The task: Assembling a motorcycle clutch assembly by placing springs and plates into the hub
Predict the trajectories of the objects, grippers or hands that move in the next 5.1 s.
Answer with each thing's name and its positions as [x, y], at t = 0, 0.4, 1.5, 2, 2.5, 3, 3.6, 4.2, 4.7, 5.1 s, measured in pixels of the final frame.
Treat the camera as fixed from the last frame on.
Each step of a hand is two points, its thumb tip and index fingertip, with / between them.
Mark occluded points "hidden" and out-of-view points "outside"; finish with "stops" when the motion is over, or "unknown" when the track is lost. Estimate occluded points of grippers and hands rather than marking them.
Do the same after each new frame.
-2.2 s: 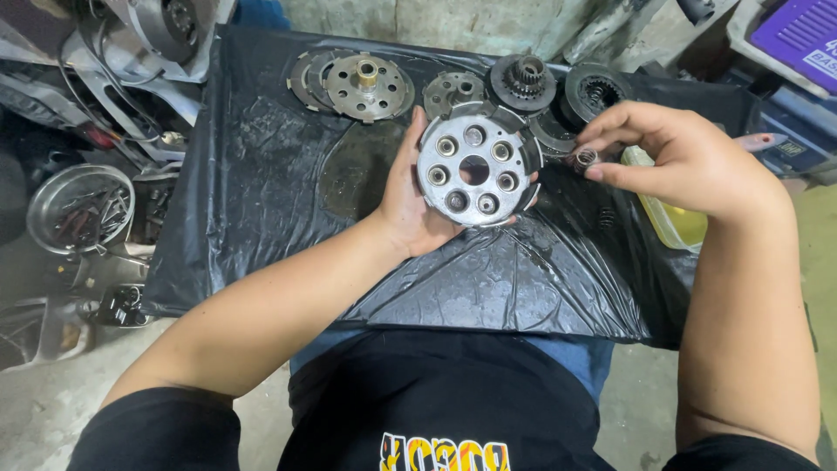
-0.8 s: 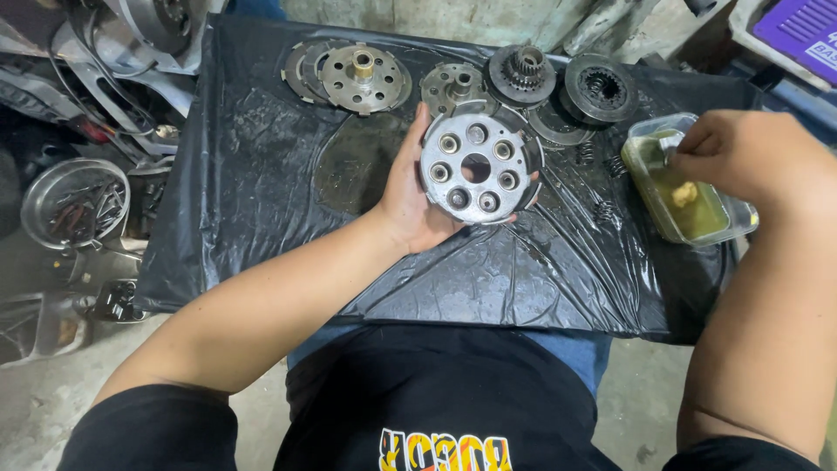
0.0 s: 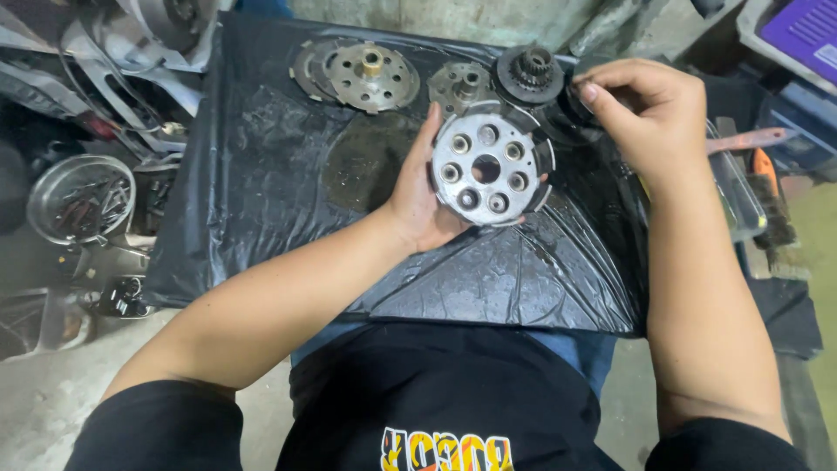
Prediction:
silver clutch housing: [490, 165] [493, 170] [500, 182] [496, 176] [488, 166] [490, 167] [491, 171] [490, 170] [486, 164] [459, 130]
coil spring: [578, 86] [582, 85] [509, 148] [504, 140] [488, 134] [489, 135] [493, 137] [492, 139] [483, 132] [450, 102]
coil spring: [594, 156] [594, 156] hidden hidden hidden hidden [535, 130] [515, 157] [512, 144] [479, 109]
left hand: [438, 106]/[523, 133] [442, 111]/[524, 137] [455, 120]/[523, 142] [447, 116]/[520, 139] [433, 109]/[518, 134] [438, 110]/[523, 134] [440, 114]/[519, 136] [441, 115]/[514, 133] [428, 110]/[513, 130] [392, 93]/[478, 96]
right hand: [583, 89]/[590, 92] [577, 93]/[604, 58] [506, 160]/[509, 141] [518, 142]/[525, 119] [607, 137]/[614, 126] [588, 157]/[595, 137] [555, 132]/[548, 134] [524, 155]/[526, 155] [566, 109]/[555, 98] [524, 150]/[525, 122]

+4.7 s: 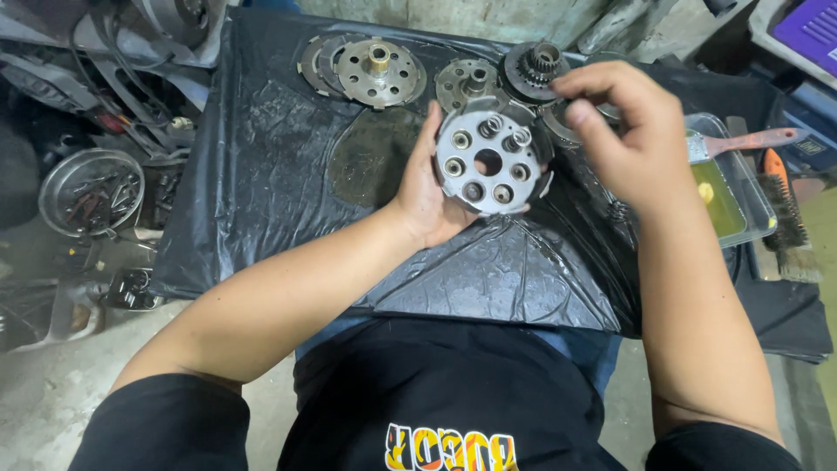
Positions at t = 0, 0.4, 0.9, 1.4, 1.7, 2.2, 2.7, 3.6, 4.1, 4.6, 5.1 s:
silver clutch housing: [492, 158] [465, 125] [479, 143] [484, 148] stops
coil spring: [489, 127] [456, 96] [475, 111] [482, 116] [484, 120] [482, 116] [485, 118] stops
coil spring: [518, 139] [485, 102] [502, 122] [507, 129] [510, 132] [508, 127] [511, 131] stops
coil spring: hidden hidden [567, 101] [517, 157] [520, 161] [518, 156] [520, 160] [516, 158] [521, 158] [518, 160] hidden
coil spring: [619, 209] [619, 209] [619, 209] [619, 209] [619, 209] [619, 209] [592, 195] [531, 162] [591, 117] [536, 168] [512, 183]
left hand: [434, 104]/[519, 124] [398, 87]/[484, 90] [419, 95]/[504, 105] [428, 99]/[505, 111] [431, 101]/[507, 113] [428, 98]/[505, 116] [430, 101]/[510, 113] [432, 101]/[507, 111] [431, 98]/[514, 113] [440, 83]/[500, 113] [443, 75]/[496, 119]
right hand: [573, 103]/[562, 92] [530, 146]/[532, 117] [576, 98]/[579, 87] [531, 148]/[536, 151] [537, 154]/[542, 155] [601, 153]/[612, 137] [623, 203]/[636, 178] [548, 161]/[548, 142] [603, 112]/[602, 100] [526, 177]/[538, 153] [513, 196]/[522, 167]

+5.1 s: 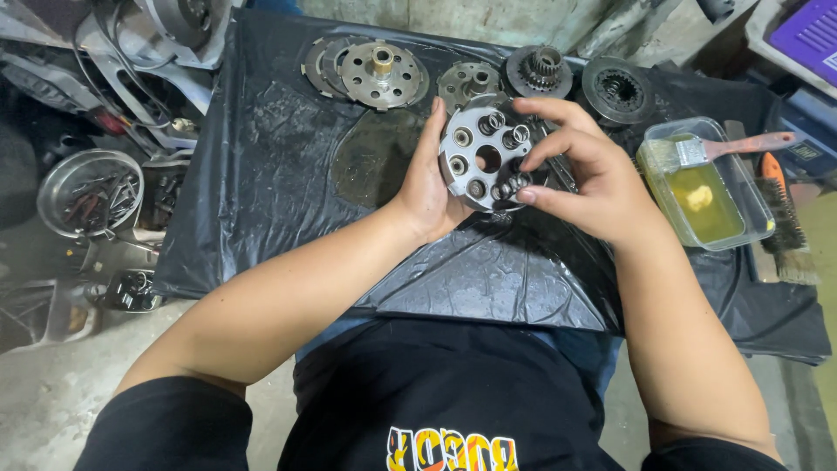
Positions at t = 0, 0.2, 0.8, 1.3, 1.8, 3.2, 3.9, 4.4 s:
coil spring: [517, 184] [506, 190] [506, 184] [505, 188] [505, 184] stops
left hand: [449, 77]/[500, 121] [439, 98]/[516, 117] [440, 100]/[510, 113] [436, 100]/[515, 116] [435, 99]/[511, 114] [425, 98]/[508, 115] [428, 96]/[516, 112] [430, 99]/[514, 115]
right hand: [516, 197]/[526, 169] [510, 198]/[519, 178] [511, 197]/[514, 169] [572, 141]/[555, 151] [554, 183]/[520, 180] [635, 141]/[642, 146] [617, 164]/[631, 160] [605, 183]/[631, 183]

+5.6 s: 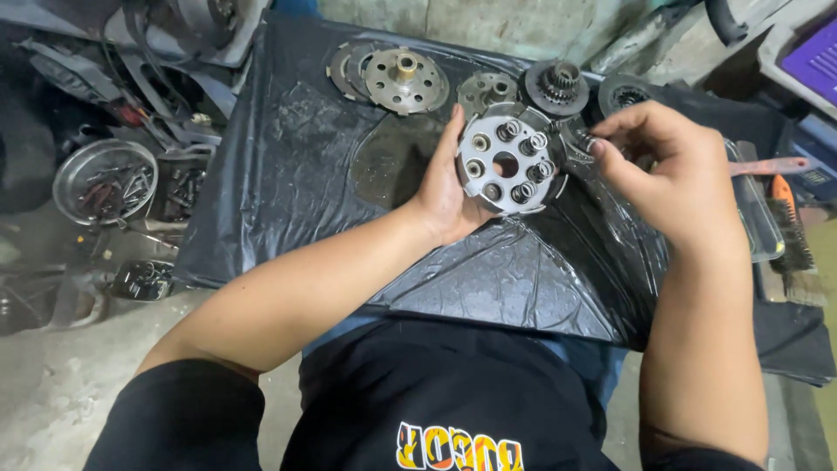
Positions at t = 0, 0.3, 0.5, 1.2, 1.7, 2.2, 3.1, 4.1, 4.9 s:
silver clutch housing: [509, 161] [510, 163] [512, 165] [508, 158] [505, 152] [505, 156] [502, 157] [500, 149] [495, 149]
coil spring: [509, 130] [509, 129] [509, 128] [508, 127] [503, 121] [505, 125] hidden [494, 118] [492, 119]
coil spring: [534, 144] hidden hidden hidden [529, 133] [530, 138] hidden [521, 128] hidden
coil spring: [540, 171] [540, 170] [540, 170] [539, 168] [537, 160] [537, 166] hidden [530, 155] hidden
coil spring: [585, 140] [509, 150] [490, 141] [480, 136] [475, 131] [478, 136] [476, 135] [469, 130] [468, 130]
coil spring: hidden hidden hidden hidden hidden [572, 70] [474, 160] [466, 158] [468, 157]
coil spring: hidden hidden hidden hidden hidden hidden hidden [558, 107] [484, 171]
left hand: [459, 109]/[535, 133] [463, 109]/[528, 120] [465, 109]/[532, 121] [459, 106]/[530, 116] [451, 102]/[531, 118] [452, 105]/[532, 124] [450, 104]/[516, 123] [445, 102]/[519, 110] [439, 104]/[501, 120]
right hand: [600, 146]/[602, 138] [526, 142]/[523, 136] [501, 134]/[497, 125] [557, 66]/[556, 71] [556, 119]/[574, 126] [578, 70]/[582, 76] [533, 126]/[502, 124] [550, 125]/[554, 93] [497, 171]/[497, 164]

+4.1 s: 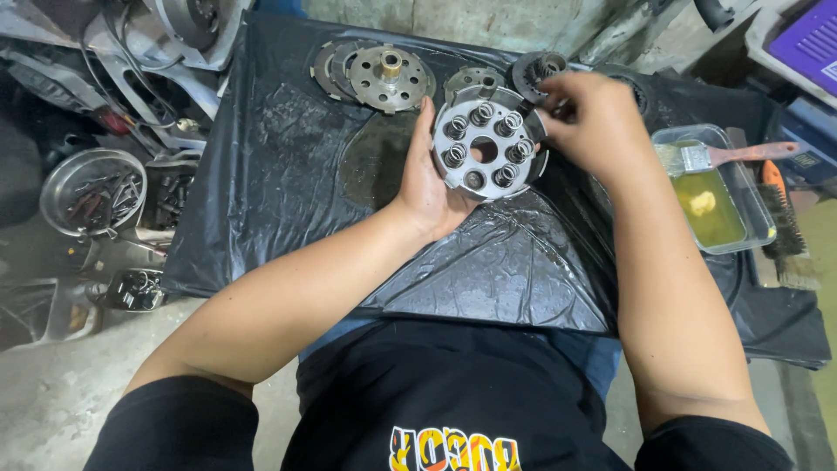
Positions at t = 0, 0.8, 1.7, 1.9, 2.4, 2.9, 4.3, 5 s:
coil spring: [545, 101] [471, 169] [474, 169] [480, 175] [475, 175] [471, 175] [479, 184] [483, 184]
dark ring-shaped clutch plate: [617, 95] [617, 95] [617, 95] [617, 95] [617, 95] [617, 95] [624, 92] [516, 128]
left hand: [430, 100]/[506, 105] [425, 101]/[488, 115] [428, 102]/[489, 116] [429, 100]/[495, 115] [427, 101]/[499, 110] [426, 96]/[503, 101] [439, 102]/[515, 120] [441, 102]/[509, 111]
right hand: [538, 119]/[541, 86] [484, 169]/[484, 162] [486, 167]/[492, 167] [501, 146]/[500, 153] [590, 65]/[564, 86] [669, 28]/[633, 21] [588, 96]/[655, 44] [497, 186]/[506, 71]

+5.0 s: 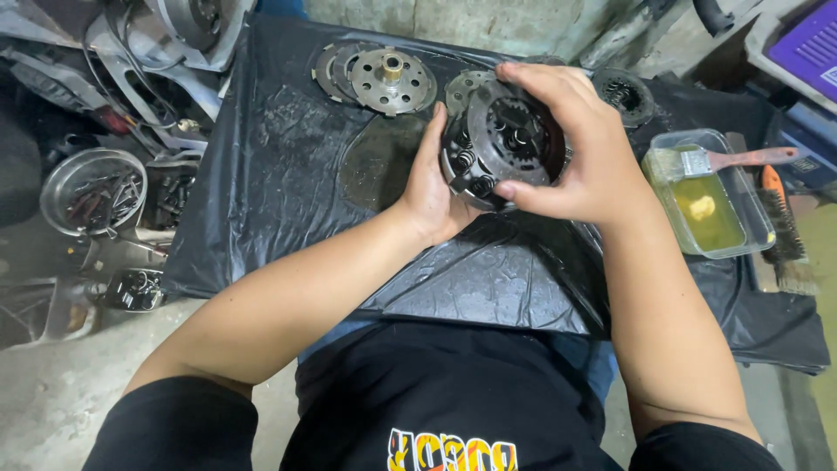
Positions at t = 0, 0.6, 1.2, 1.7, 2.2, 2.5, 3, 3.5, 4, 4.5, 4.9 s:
silver clutch housing: [494, 154] [496, 157] [494, 157] [497, 159] [504, 168] [510, 175] [505, 169] [507, 173] [508, 181] [507, 173] [511, 180]
coil spring: [493, 125] [494, 126] [492, 126] [496, 128] [505, 137] [513, 143] [508, 138] [510, 141] [513, 148] [509, 141] [515, 148]
coil spring: [519, 138] [520, 139] [518, 139] [522, 141] [533, 152] [539, 162] [534, 155] [536, 158] [538, 168] [535, 157] [540, 168]
coil spring: [526, 164] [527, 165] [525, 167] [528, 170] [533, 184] [540, 194] [537, 184] [537, 189] [537, 200] [537, 187] [541, 198]
coil spring: [510, 187] [511, 187] [508, 188] [509, 193] [509, 206] [512, 214] [513, 205] [514, 209] [511, 218] [514, 208] [515, 217]
coil spring: [466, 134] [467, 135] [465, 136] [468, 137] [473, 144] [481, 149] [478, 144] [479, 148] [482, 153] [479, 148] [484, 153]
coil spring: [463, 161] [463, 162] [460, 163] [460, 165] [462, 173] [467, 177] [466, 171] [466, 176] [467, 183] [468, 176] [470, 183]
coil spring: [483, 186] [482, 187] [479, 187] [478, 191] [477, 201] [481, 206] [481, 200] [482, 205] [480, 212] [484, 204] [485, 210]
dark ring-shaped clutch plate: [515, 131] [611, 60] [604, 63] [565, 84] [542, 91] [526, 100] [557, 90] [538, 98] stops
left hand: [441, 104]/[509, 113] [443, 104]/[519, 122] [442, 103]/[515, 123] [445, 104]/[528, 126] [457, 102]/[538, 120] [465, 107]/[547, 127] [463, 103]/[544, 110] [466, 107]/[539, 106] [471, 112]/[549, 116] [467, 108]/[528, 101] [473, 114]/[548, 127]
right hand: [496, 188]/[506, 74] [662, 46]/[610, 40] [597, 54]/[611, 17] [573, 109]/[566, 27] [532, 110]/[514, 59] [519, 122]/[492, 70] [551, 75]/[541, 36] [528, 123]/[519, 51] [536, 117]/[522, 50] [529, 108]/[521, 52] [533, 119]/[522, 51]

